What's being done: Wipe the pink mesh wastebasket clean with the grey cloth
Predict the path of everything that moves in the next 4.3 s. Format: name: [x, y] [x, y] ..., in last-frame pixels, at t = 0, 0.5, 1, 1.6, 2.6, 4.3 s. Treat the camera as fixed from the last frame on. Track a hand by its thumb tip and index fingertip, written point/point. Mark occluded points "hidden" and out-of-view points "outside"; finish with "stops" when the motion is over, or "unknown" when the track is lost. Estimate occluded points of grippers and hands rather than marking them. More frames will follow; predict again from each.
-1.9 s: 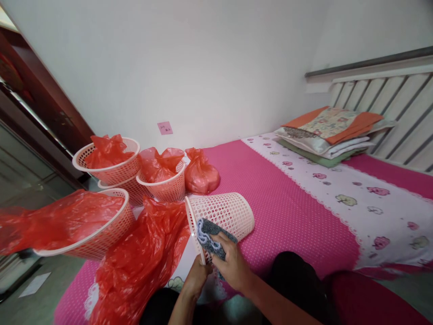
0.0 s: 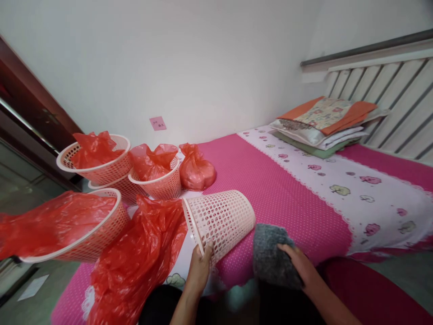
grey cloth: [274, 255] [270, 231] [256, 219] [230, 210] [215, 222] [221, 251]
left hand: [215, 239]/[217, 236] [218, 252]/[222, 246] [217, 243]/[222, 240] [217, 245]/[223, 241] [221, 254]/[220, 239] [219, 253]/[225, 249]
right hand: [277, 243]/[273, 244] [268, 221]/[266, 220] [253, 210]/[255, 209] [229, 208]/[226, 199] [214, 239]/[196, 222] [224, 270]/[203, 256]

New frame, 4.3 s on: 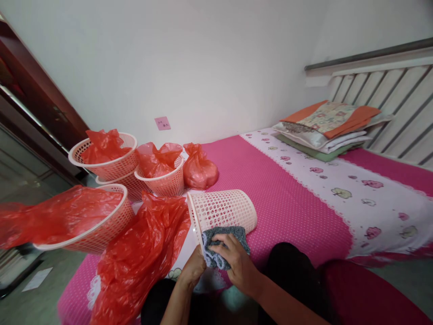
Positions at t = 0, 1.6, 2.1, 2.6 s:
grey cloth: [223, 246] hidden [279, 232] [260, 217]
left hand: [221, 247]/[226, 244] [216, 229]/[213, 223] [222, 228]/[222, 225] [215, 233]/[215, 229]

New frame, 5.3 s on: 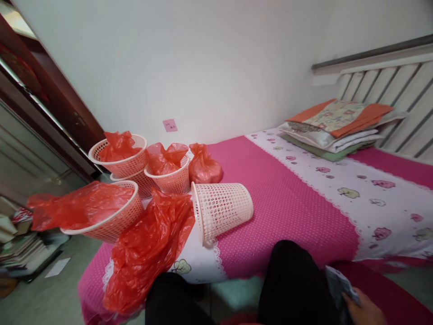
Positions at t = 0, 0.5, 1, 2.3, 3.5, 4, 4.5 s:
grey cloth: [340, 291] [318, 265] [297, 240] [267, 206] [220, 214] [213, 226] [216, 238]

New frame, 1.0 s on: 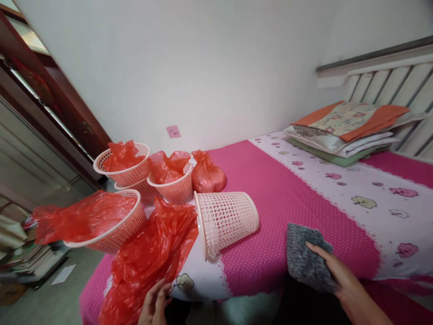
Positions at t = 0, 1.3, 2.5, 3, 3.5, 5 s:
pink mesh wastebasket: [226, 220] [229, 227] [230, 228] [230, 226] stops
grey cloth: [309, 257] [274, 218] [224, 228] [217, 241] [220, 254] [277, 269]
left hand: [173, 279]/[171, 275] [226, 248]/[225, 246] [233, 260]/[230, 251] [228, 263]/[226, 251] [219, 268]/[219, 260] unknown
right hand: [303, 244]/[302, 242] [272, 208]/[272, 207] [219, 222]/[216, 214] [219, 251]/[206, 236] [223, 268]/[210, 256] [271, 256]/[265, 250]

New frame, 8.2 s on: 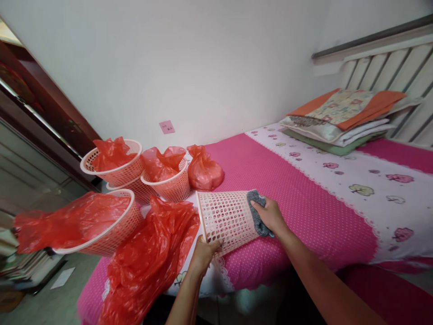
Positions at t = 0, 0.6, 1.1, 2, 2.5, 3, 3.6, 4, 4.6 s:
grey cloth: [258, 212] [224, 214] [218, 219] [225, 244] [228, 253] [250, 277] [284, 220] [269, 221] [238, 212]
left hand: [228, 240]/[224, 237] [226, 241]/[223, 241] [224, 244]/[223, 241] [222, 260]/[224, 241] [222, 227]/[221, 223] [220, 229]/[217, 227] [224, 234]/[221, 232] [225, 237]/[222, 233] [224, 238]/[221, 236]
right hand: [252, 200]/[252, 200] [217, 208]/[215, 201] [211, 227]/[201, 217] [222, 257]/[209, 249] [227, 266]/[212, 257] [250, 276]/[242, 268] [279, 206]/[278, 207] [264, 209]/[262, 207] [231, 206]/[227, 202]

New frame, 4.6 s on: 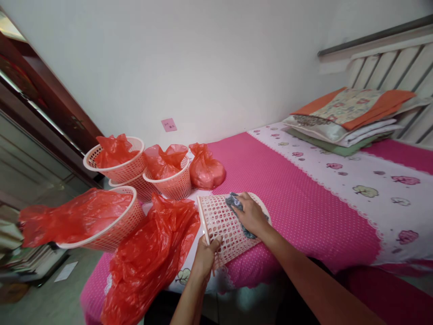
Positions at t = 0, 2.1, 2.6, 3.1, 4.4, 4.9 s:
pink mesh wastebasket: [231, 225] [235, 225] [225, 216] [217, 208] [220, 202] [220, 202]
grey cloth: [239, 210] [276, 258] [277, 251] hidden [243, 216] [246, 220]
left hand: [226, 236]/[222, 235] [231, 245]/[231, 241] unknown
right hand: [232, 204]/[229, 200] [280, 262]/[266, 260] [280, 250]/[272, 244] unknown

